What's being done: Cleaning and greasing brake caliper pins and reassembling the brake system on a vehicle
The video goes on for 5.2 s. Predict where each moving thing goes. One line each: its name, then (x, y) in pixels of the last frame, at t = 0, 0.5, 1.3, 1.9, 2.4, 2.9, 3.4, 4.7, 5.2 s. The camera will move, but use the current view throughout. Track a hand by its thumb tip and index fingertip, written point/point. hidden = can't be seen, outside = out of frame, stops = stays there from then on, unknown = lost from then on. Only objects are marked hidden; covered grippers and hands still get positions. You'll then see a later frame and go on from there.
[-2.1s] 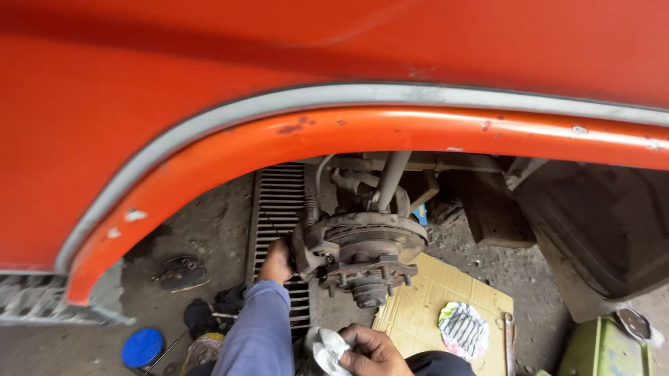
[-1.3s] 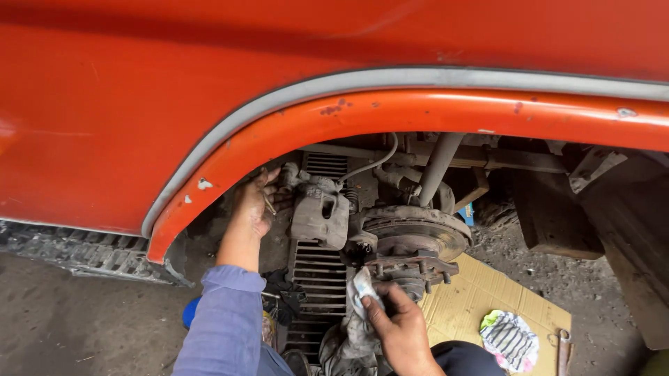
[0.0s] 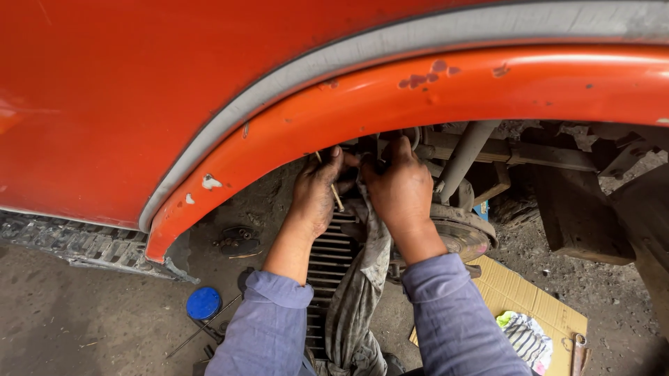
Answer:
brake caliper: (350, 183) (358, 168) (368, 148) (369, 146) (365, 145) (369, 189) (368, 149) (376, 157) (383, 168)
dirty white rag: (359, 282) (356, 295) (363, 280) (357, 298) (354, 309) (348, 297) (349, 302) (385, 266) (395, 268)
thin wooden stick: (331, 186) (352, 190) (381, 197) (405, 281) (368, 241) (385, 282) (387, 270) hidden hidden
left hand: (343, 145)/(356, 157) (355, 169)/(361, 178) (363, 174)/(368, 158) (366, 163)/(361, 157) (357, 174)/(361, 152) (366, 158)/(362, 150) (369, 165)/(365, 156) (365, 169)/(361, 171) (382, 172)/(366, 175)
right hand: (368, 156)/(389, 158) (335, 143)/(337, 126) (426, 275)/(414, 243) (380, 221)/(385, 206) (363, 191)/(365, 175) (355, 230)/(360, 212) (363, 215)/(369, 204) (371, 112)/(355, 117) (370, 115)/(354, 117)

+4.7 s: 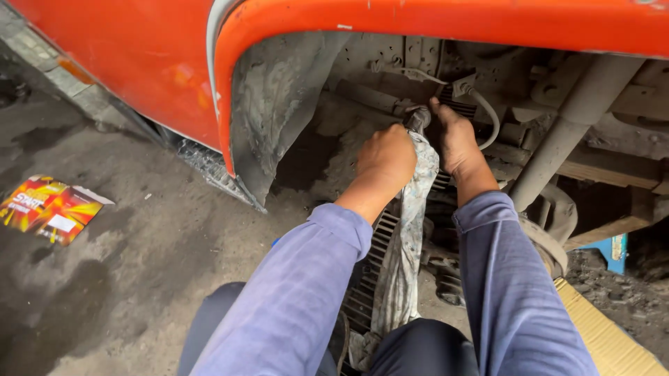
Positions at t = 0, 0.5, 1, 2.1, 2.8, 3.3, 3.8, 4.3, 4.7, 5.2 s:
brake caliper: (426, 141) (428, 150) (426, 159) (414, 171) (406, 176) stops
dirty white rag: (405, 240) (409, 241) (406, 244) (387, 245) (381, 249) (380, 248) (382, 248) (381, 254) stops
thin wooden stick: hidden hidden hidden hidden (354, 164) (364, 131) (375, 138) (389, 146) (385, 172) (381, 205)
left hand: (402, 145)/(403, 149) (410, 146)/(403, 152) (401, 159)/(391, 166) (368, 169)/(365, 169) (375, 122)/(365, 125) (386, 146)/(383, 136) (366, 162)/(357, 153) (386, 158)/(374, 173) (398, 136)/(397, 140) (392, 166)/(405, 147)
right hand: (424, 96)/(414, 101) (418, 97)/(408, 100) (418, 97)/(407, 101) (415, 110)/(408, 115) (401, 137)/(407, 111) (400, 143)/(407, 117) (403, 143)/(407, 120) (401, 143)/(408, 118) (410, 139)/(410, 114) (401, 144)/(408, 119)

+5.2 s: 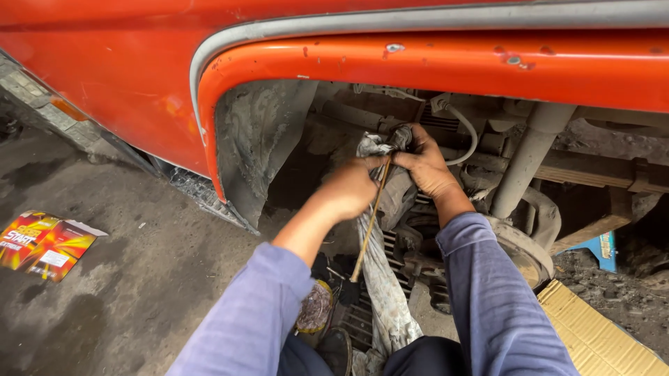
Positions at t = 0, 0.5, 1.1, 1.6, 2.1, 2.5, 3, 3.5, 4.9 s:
dirty white rag: (379, 266) (381, 266) (380, 274) (382, 269) (380, 272) (378, 274) (384, 276) stops
thin wooden stick: (371, 217) (378, 166) (349, 264) hidden hidden hidden hidden hidden hidden
left hand: (379, 179)/(390, 160) (382, 171)/(381, 156) (374, 182)/(377, 174) (379, 190)/(386, 187) (381, 183)/(384, 182) (381, 162)/(378, 166) (388, 172)/(382, 177) (378, 180)/(377, 194) (382, 187)/(376, 186)
right hand: (387, 157)/(393, 133) (386, 157)/(392, 132) (405, 127)/(396, 126) (406, 131)/(397, 132) (404, 131)/(394, 134) (399, 132)/(390, 134) (401, 134)/(391, 138) (399, 132)/(389, 137) (402, 136)/(391, 139)

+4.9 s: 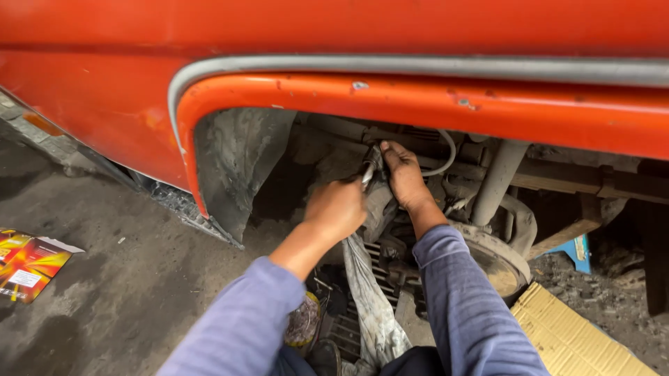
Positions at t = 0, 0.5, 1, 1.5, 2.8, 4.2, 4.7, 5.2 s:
brake caliper: (380, 204) (375, 205) (377, 203) (379, 203) (387, 192) (380, 197) (332, 230) (377, 241)
dirty white rag: (366, 287) (364, 294) (372, 293) (378, 302) (360, 346) (312, 315) stops
left hand: (363, 195)/(358, 194) (359, 188)/(357, 198) (359, 186)/(358, 191) (362, 197)/(358, 195) (352, 318)/(353, 322) (303, 234)/(309, 231) (327, 235)/(335, 232) (352, 248)/(360, 253)
right hand: (383, 145)/(373, 148) (381, 143)/(372, 147) (380, 141)/(369, 146) (382, 140)/(371, 145) (396, 141)/(385, 140) (353, 141)/(363, 147) (269, 170)/(287, 168) (307, 219)/(321, 207)

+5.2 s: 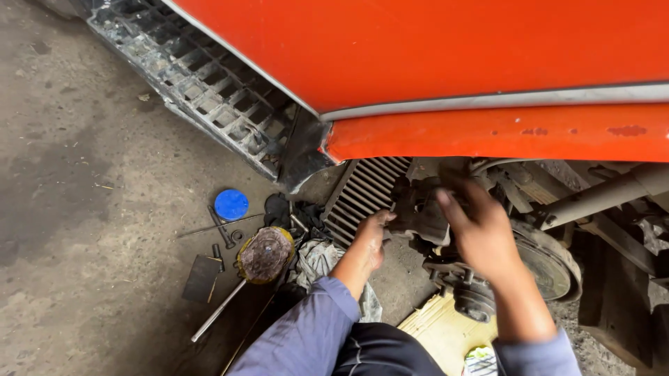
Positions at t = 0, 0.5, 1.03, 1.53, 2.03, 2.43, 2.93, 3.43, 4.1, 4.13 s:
brake caliper: (423, 212) (438, 217) stops
dirty white rag: (326, 269) (326, 269) (326, 269) (346, 285) outside (451, 313) outside (501, 354) (327, 270) (327, 270)
left hand: (401, 213)/(394, 216) (407, 222)/(407, 227) (284, 281)/(286, 259) (274, 247)/(315, 240) (546, 364)/(551, 346) (454, 349)/(463, 313) (511, 332)/(509, 321) (518, 329)/(514, 307) (241, 232)/(212, 215) (240, 229)/(212, 206)
right hand: (439, 190)/(443, 174) (455, 298)/(455, 272) (396, 325)/(395, 296) (388, 284)/(384, 284) outside/(591, 318) (455, 303)/(451, 296) (598, 369)/(597, 307) outside/(528, 326) (331, 303)/(340, 281) (334, 303)/(343, 282)

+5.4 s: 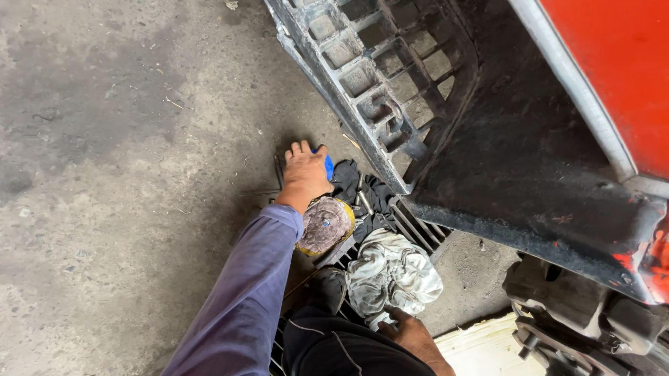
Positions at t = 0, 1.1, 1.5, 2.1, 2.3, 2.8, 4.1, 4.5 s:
round blue lid: (324, 167) (253, 172) stops
small tub of blue grease: (306, 174) (306, 174) (306, 174) (306, 174) (306, 174) (316, 170) (337, 231) (336, 232)
shiny metal caliper pin: (365, 202) (365, 202) (350, 207) (320, 219) (278, 187) hidden (326, 257) (329, 261)
left hand: (332, 189)/(321, 153) (340, 214)/(337, 208) (373, 202)/(371, 198) (328, 223)/(325, 211) (294, 196)/(288, 189) (324, 189)/(304, 155) (330, 255)/(339, 215) (330, 257)/(339, 222)
right hand: (380, 325)/(384, 308) (384, 326)/(388, 310) (407, 352)/(402, 331) (378, 269)/(379, 269) (353, 285)/(354, 276) (397, 315)/(398, 308) (341, 271)/(331, 244) (333, 275)/(329, 252)

